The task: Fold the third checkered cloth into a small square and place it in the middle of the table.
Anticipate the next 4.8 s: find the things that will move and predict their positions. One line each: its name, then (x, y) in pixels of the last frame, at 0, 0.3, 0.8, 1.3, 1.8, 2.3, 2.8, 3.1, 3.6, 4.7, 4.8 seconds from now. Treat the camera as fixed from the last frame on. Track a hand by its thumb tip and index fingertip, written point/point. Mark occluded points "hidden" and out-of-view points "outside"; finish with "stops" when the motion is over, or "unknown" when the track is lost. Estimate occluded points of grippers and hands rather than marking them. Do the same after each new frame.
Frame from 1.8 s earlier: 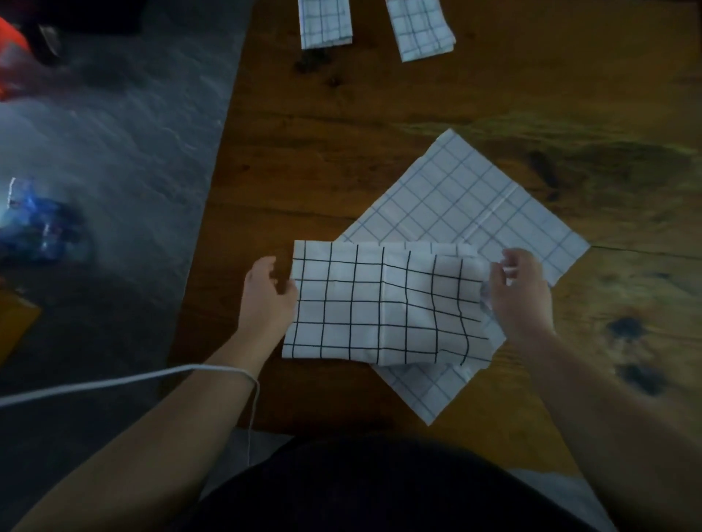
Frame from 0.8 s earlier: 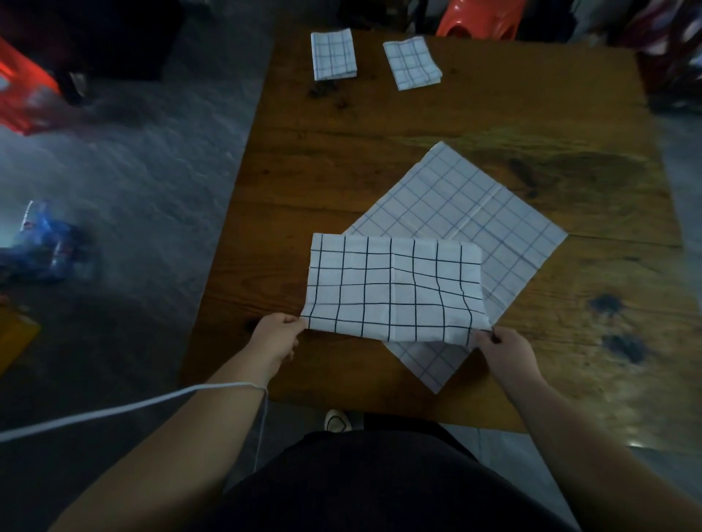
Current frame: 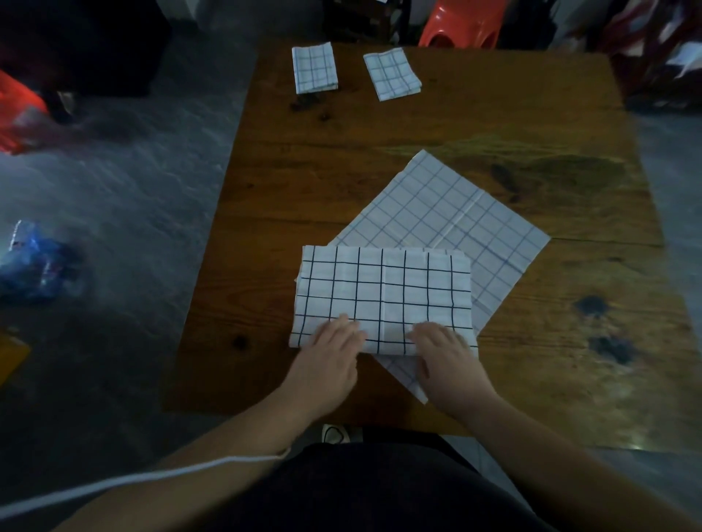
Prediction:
left hand: (356, 353)/(364, 321) (368, 371)/(367, 330) (371, 381)/(371, 340) (353, 385)/(354, 345) (349, 378)/(352, 341) (329, 376)/(333, 342) (308, 381)/(308, 343) (346, 380)/(345, 338) (336, 384)/(341, 349) (358, 386)/(360, 345) (362, 388)/(364, 348)
right hand: (417, 355)/(409, 331) (396, 363)/(391, 331) (397, 380)/(389, 343) (395, 378)/(388, 341) (400, 374)/(395, 340) (414, 380)/(407, 345) (449, 392)/(448, 354) (419, 386)/(422, 347) (415, 391)/(411, 354) (392, 394)/(391, 355) (388, 394)/(388, 357)

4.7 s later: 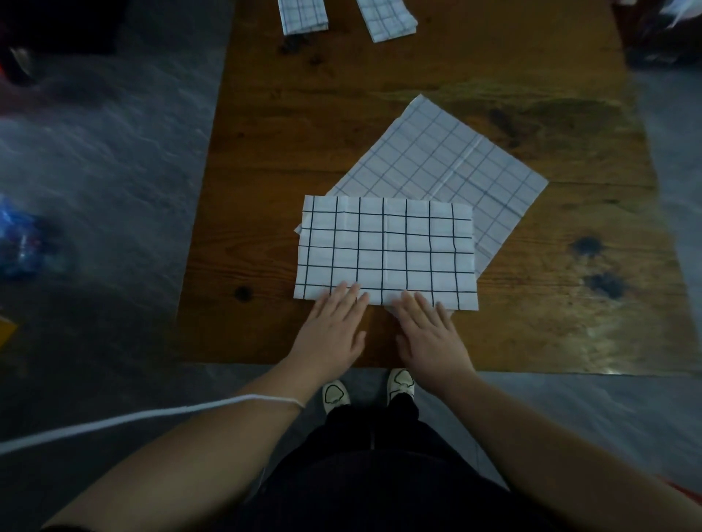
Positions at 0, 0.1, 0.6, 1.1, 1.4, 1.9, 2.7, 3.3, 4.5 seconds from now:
white cloth with black grid: (385, 250) (385, 251) (382, 254) (387, 254) (390, 249) (359, 253) (302, 272) (311, 236) (315, 267)
left hand: (365, 328)/(365, 289) (369, 330)/(369, 292) (348, 323)/(349, 302) (381, 311)/(383, 296) (387, 308)/(387, 292) (332, 307)/(351, 279) (260, 285)/(272, 271) (275, 244)/(290, 241) (240, 310)/(268, 292)
right hand: (399, 333)/(396, 298) (395, 334)/(393, 301) (451, 328)/(445, 312) (455, 313)/(454, 313) (456, 308)/(456, 306) (402, 322)/(399, 321) (381, 263)/(352, 248) (360, 240)/(347, 206) (378, 306)/(361, 284)

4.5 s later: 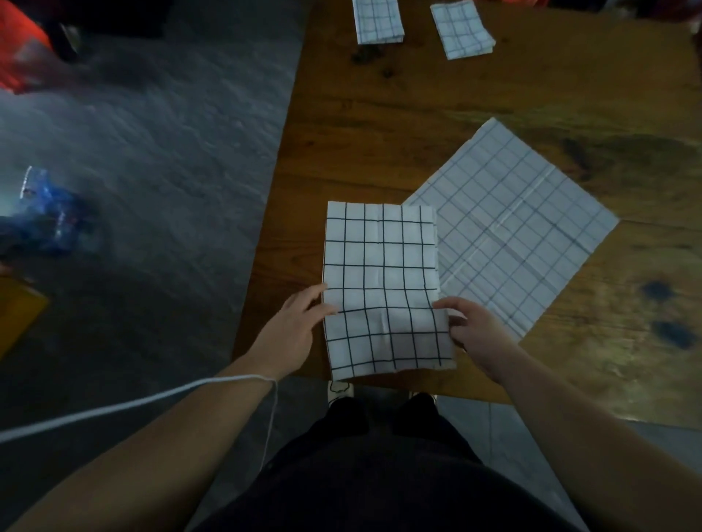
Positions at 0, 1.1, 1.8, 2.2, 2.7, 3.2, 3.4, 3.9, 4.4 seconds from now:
white cloth with black grid: (385, 289) (388, 287) (393, 252) (392, 253) (395, 250) (393, 252) (391, 252) (394, 253) (388, 252)
left hand: (308, 324)/(336, 309) (326, 327)/(347, 293) (339, 265)/(330, 234) (341, 269)/(347, 245) (363, 287)/(368, 255) (376, 320)/(370, 281) (378, 322)/(377, 284) (364, 318)/(364, 283) (335, 280)/(325, 256)
right hand: (445, 334)/(431, 310) (442, 321)/(428, 300) (451, 265)/(460, 249) (423, 289)/(427, 258) (418, 295)/(411, 268) (405, 320)/(402, 286) (402, 326)/(399, 294) (413, 323)/(412, 288) (431, 295)/(436, 271)

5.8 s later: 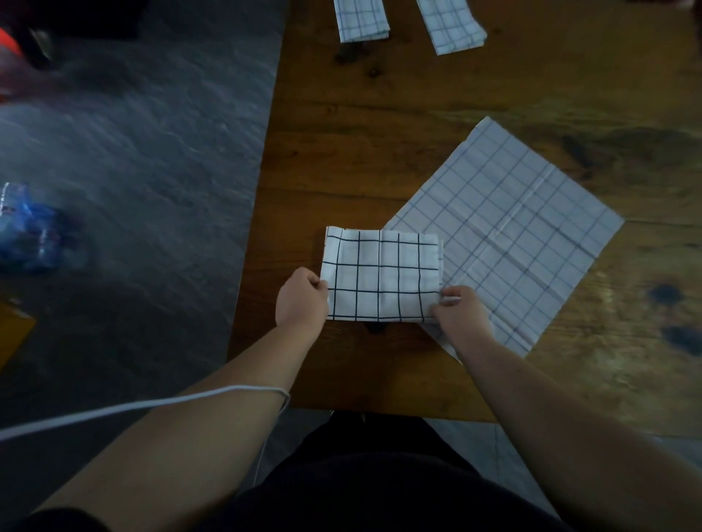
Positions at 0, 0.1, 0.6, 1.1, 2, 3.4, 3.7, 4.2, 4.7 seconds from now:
white cloth with black grid: (382, 275) (383, 276) (389, 271) (389, 284) (395, 271) (416, 306) (418, 305) (420, 310) (418, 315)
left hand: (322, 278)/(318, 280) (322, 280)/(319, 281) (328, 275)/(329, 273) (344, 288)/(350, 281) (344, 272)/(355, 264) (374, 357)/(388, 326) (390, 376)/(393, 332) (370, 371)/(374, 332) (376, 376)/(393, 345)
right hand: (436, 304)/(443, 292) (432, 299)/(436, 294) (441, 291)/(445, 297) (439, 295)/(448, 282) (439, 308)/(436, 297) (465, 351)/(472, 344) (422, 372)/(424, 332) (441, 396)/(438, 357) (447, 388)/(446, 364)

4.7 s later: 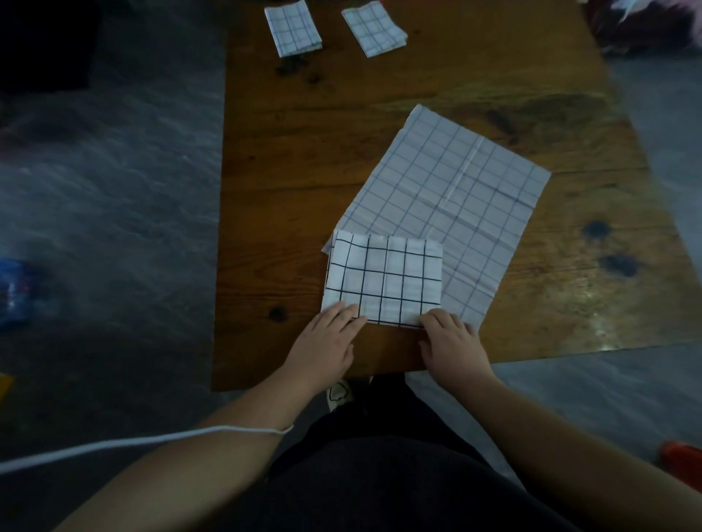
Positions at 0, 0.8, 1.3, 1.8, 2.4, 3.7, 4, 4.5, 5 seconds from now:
white cloth with black grid: (384, 279) (385, 292) (400, 251) (443, 286) (403, 297) (345, 313) stops
left hand: (355, 340)/(366, 310) (371, 340)/(381, 317) (372, 268)/(369, 258) (390, 266)/(399, 253) (358, 294)/(355, 289) (321, 345)/(331, 333) (323, 341)/(329, 335) (334, 377)/(326, 333) (336, 317)/(335, 283)
right hand: (420, 339)/(417, 319) (405, 327)/(402, 327) (484, 212)/(451, 236) (479, 251)/(471, 232) (443, 277)/(436, 271) (378, 348)/(366, 332) (384, 341)/(376, 338) (362, 373)/(357, 332) (348, 320)/(344, 282)

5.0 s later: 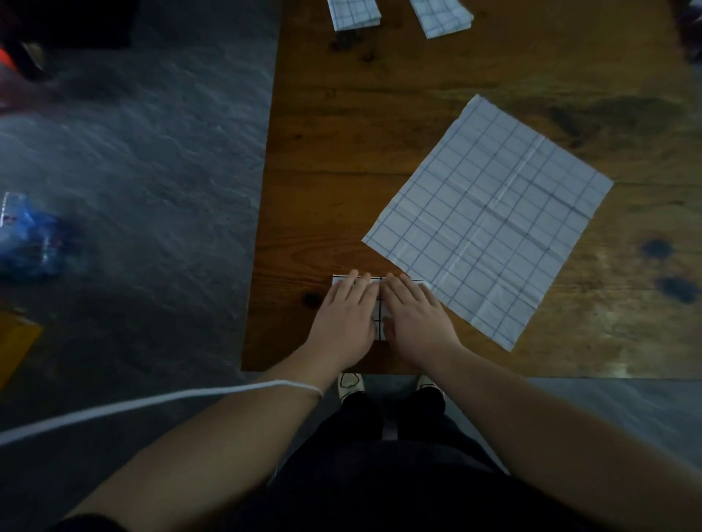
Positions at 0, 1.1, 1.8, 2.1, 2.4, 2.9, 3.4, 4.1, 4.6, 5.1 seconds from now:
white cloth with black grid: (380, 308) (408, 301) (433, 310) (445, 308) (469, 305) (190, 387) outside outside outside outside
left hand: (373, 312)/(375, 276) (394, 306)/(402, 275) (386, 316)/(383, 284) (421, 301)/(366, 288) (426, 299)/(429, 281) (134, 386)/(141, 372) outside outside outside outside
right hand: (384, 316)/(384, 277) (426, 312)/(426, 278) (454, 297)/(446, 277) (463, 303)/(455, 285) (494, 313)/(474, 280) (196, 329)/(191, 339) outside outside outside outside

